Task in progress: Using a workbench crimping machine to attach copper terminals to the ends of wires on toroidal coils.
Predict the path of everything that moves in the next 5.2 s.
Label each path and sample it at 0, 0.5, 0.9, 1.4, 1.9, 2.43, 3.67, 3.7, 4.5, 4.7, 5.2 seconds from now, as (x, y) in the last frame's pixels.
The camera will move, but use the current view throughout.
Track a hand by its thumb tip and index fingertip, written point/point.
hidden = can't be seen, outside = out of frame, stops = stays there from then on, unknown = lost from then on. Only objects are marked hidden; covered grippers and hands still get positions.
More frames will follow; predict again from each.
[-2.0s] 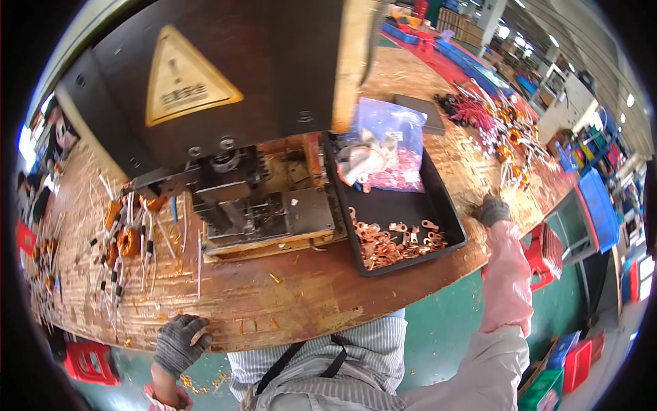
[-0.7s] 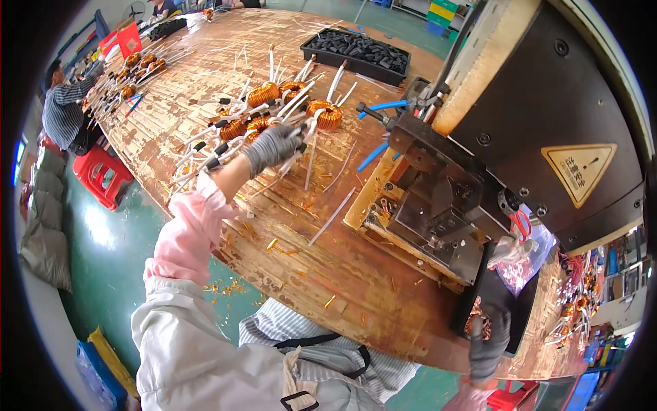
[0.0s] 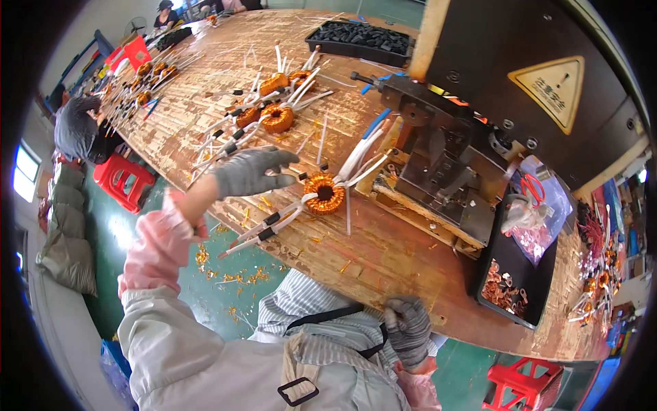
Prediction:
copper toroidal coil with white leads: (323, 194) (323, 192) (309, 184) (257, 273) (332, 252) (339, 212) (341, 202) (344, 201) (348, 209) (350, 206) (345, 206)
left hand: (293, 182)/(295, 161) (313, 214)/(316, 182) (306, 208)/(308, 175) (264, 300)/(286, 251) (315, 259)/(350, 234) (361, 266)/(374, 250) (359, 257)/(367, 247) (358, 258)/(368, 247) (359, 253)/(376, 239) (352, 253)/(370, 237) (352, 253)/(369, 238)
right hand: (387, 310)/(391, 305) (395, 323)/(402, 316) (375, 326)/(379, 320) (305, 314)/(294, 295) (369, 288)/(378, 282) (370, 271)/(379, 261) (385, 281)/(392, 278) (384, 281)/(391, 278) (404, 282)/(408, 277) (402, 284)/(406, 280) (422, 293)/(412, 299)

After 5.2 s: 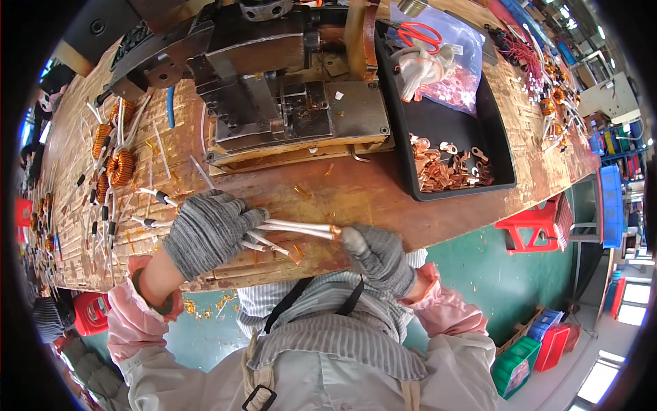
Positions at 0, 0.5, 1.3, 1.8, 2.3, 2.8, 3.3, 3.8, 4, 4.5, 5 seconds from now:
copper ring terminal: hidden hidden (414, 150) (360, 194) (355, 202) (358, 202) (357, 204) (354, 206) (353, 206) (342, 212) (342, 209)
left hand: (249, 240)/(255, 212) (249, 226)/(256, 200) (246, 226)/(254, 200) (252, 224)/(255, 200) (252, 225)/(256, 201) (251, 226)/(255, 201) (252, 227)/(256, 199) (253, 228)/(258, 200) (253, 226)/(257, 200) (247, 233)/(248, 196) (227, 238)/(200, 198)
right hand: (346, 233)/(344, 241) (424, 134)/(428, 117) (417, 155)/(420, 144) (368, 195)/(367, 180) (362, 202)/(361, 189) (365, 200)/(358, 192) (368, 198)/(358, 193) (365, 199)/(356, 196) (363, 200)/(355, 194) (355, 212)/(348, 202) (353, 210)/(349, 201)

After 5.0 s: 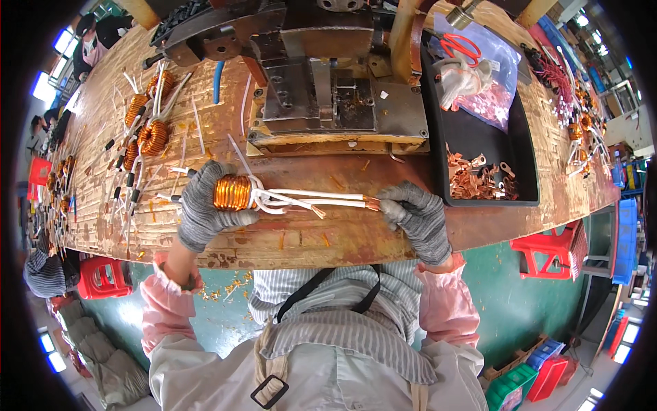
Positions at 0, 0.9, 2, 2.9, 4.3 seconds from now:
copper toroidal coil with white leads: (233, 192) (184, 148) (165, 143) (162, 138) (159, 141)
copper ring terminal: (374, 204) (343, 134) (339, 109) (334, 103) (334, 105)
left hand: (256, 218)/(235, 176) (214, 167)/(182, 130) (193, 163)/(160, 117) (188, 159)/(155, 119) (186, 160)/(153, 118)
right hand: (384, 207)/(381, 198) (359, 135)/(355, 126) (358, 108)/(350, 99) (350, 97)/(347, 92) (422, 75)/(416, 79)

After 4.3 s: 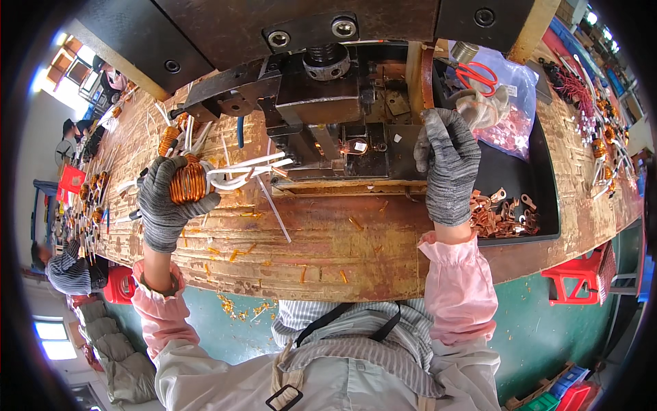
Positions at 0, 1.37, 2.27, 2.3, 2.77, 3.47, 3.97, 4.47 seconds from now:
copper toroidal coil with white leads: (188, 181) (191, 183) (183, 191) (182, 191) (183, 181) (187, 179) (190, 180) (186, 227)
copper ring terminal: (351, 147) (352, 147) (353, 152) (352, 151) (352, 146) (351, 146) (351, 145) (366, 201)
left hand: (214, 198)/(182, 160) (212, 195)/(186, 158) (209, 202)/(176, 167) (209, 202)/(175, 167) (209, 192)/(179, 158) (209, 191)/(182, 156) (213, 192)/(186, 158) (215, 238)/(179, 200)
right hand: (431, 116)/(426, 119) (434, 116)/(429, 119) (433, 116)/(428, 118) (431, 116)/(427, 117) (432, 117)/(427, 119) (430, 117)/(425, 121) (430, 118)/(426, 121) (425, 159)/(415, 154)

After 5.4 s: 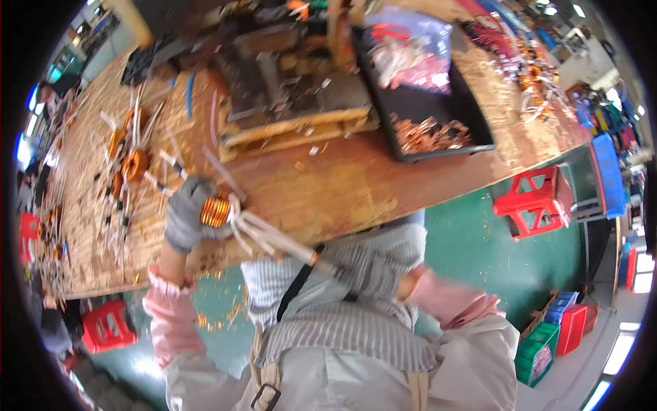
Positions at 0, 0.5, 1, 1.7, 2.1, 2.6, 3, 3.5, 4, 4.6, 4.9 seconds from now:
copper toroidal coil with white leads: (216, 212) (221, 207) (244, 248) (490, 171) (505, 90) stops
copper toroidal coil with white leads: (134, 164) (134, 164) (134, 164) (134, 164) (134, 164) (139, 163) (141, 171) (168, 260) (242, 219) (229, 205) (223, 206)
copper ring terminal: (321, 262) (333, 253) (353, 268) hidden hidden hidden hidden hidden hidden hidden hidden
left hand: (233, 223)/(215, 192) (236, 220)/(223, 184) (241, 256)/(232, 233) (320, 228)/(333, 216) (200, 225)/(205, 211) (147, 174)/(135, 167) (153, 178)/(136, 173) (200, 290)/(178, 254) (251, 244)/(250, 204) (296, 222)/(290, 203) (291, 216)/(280, 199)
right hand: (326, 261)/(317, 249) (343, 238)/(325, 255) (340, 273)/(333, 253) (474, 211)/(470, 200) (527, 137)/(525, 132) (437, 161)/(436, 150) (423, 160)/(422, 150) (237, 272)/(219, 257) (284, 229)/(289, 207) (330, 234)/(333, 209) (331, 222)/(337, 211)

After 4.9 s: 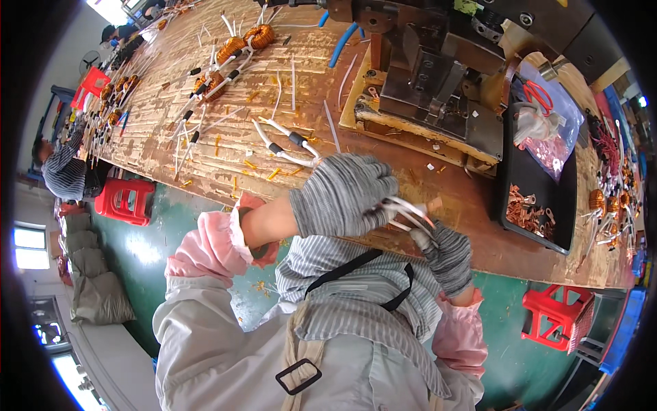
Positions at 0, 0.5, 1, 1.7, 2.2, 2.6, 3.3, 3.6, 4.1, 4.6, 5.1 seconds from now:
copper toroidal coil with white leads: (324, 170) (341, 171) (345, 167) (344, 175) (338, 170) (336, 169) (333, 168) (335, 169) (334, 170) (358, 186) (366, 198)
copper ring terminal: hidden hidden hidden hidden hidden (529, 180) (448, 234) (442, 232) (445, 233) (442, 229) (441, 225)
left hand: (385, 215)/(384, 193) (375, 224)/(386, 201) (376, 217)/(386, 193) (386, 223)/(388, 200) (383, 214)/(388, 192) (383, 213)/(389, 193) (380, 215)/(386, 194) (383, 214)/(391, 193) (384, 216)/(389, 196) (377, 219)/(387, 192) (351, 197)/(359, 169)
right hand: (411, 238)/(419, 230) (420, 246)/(424, 239) (523, 219)/(526, 222) (510, 185)/(522, 170) (515, 183)/(523, 173) (532, 175)/(534, 171) (458, 235)/(451, 231) (449, 235)/(441, 230) (461, 232)/(446, 228) (453, 231)/(448, 230) (451, 227)/(446, 227)

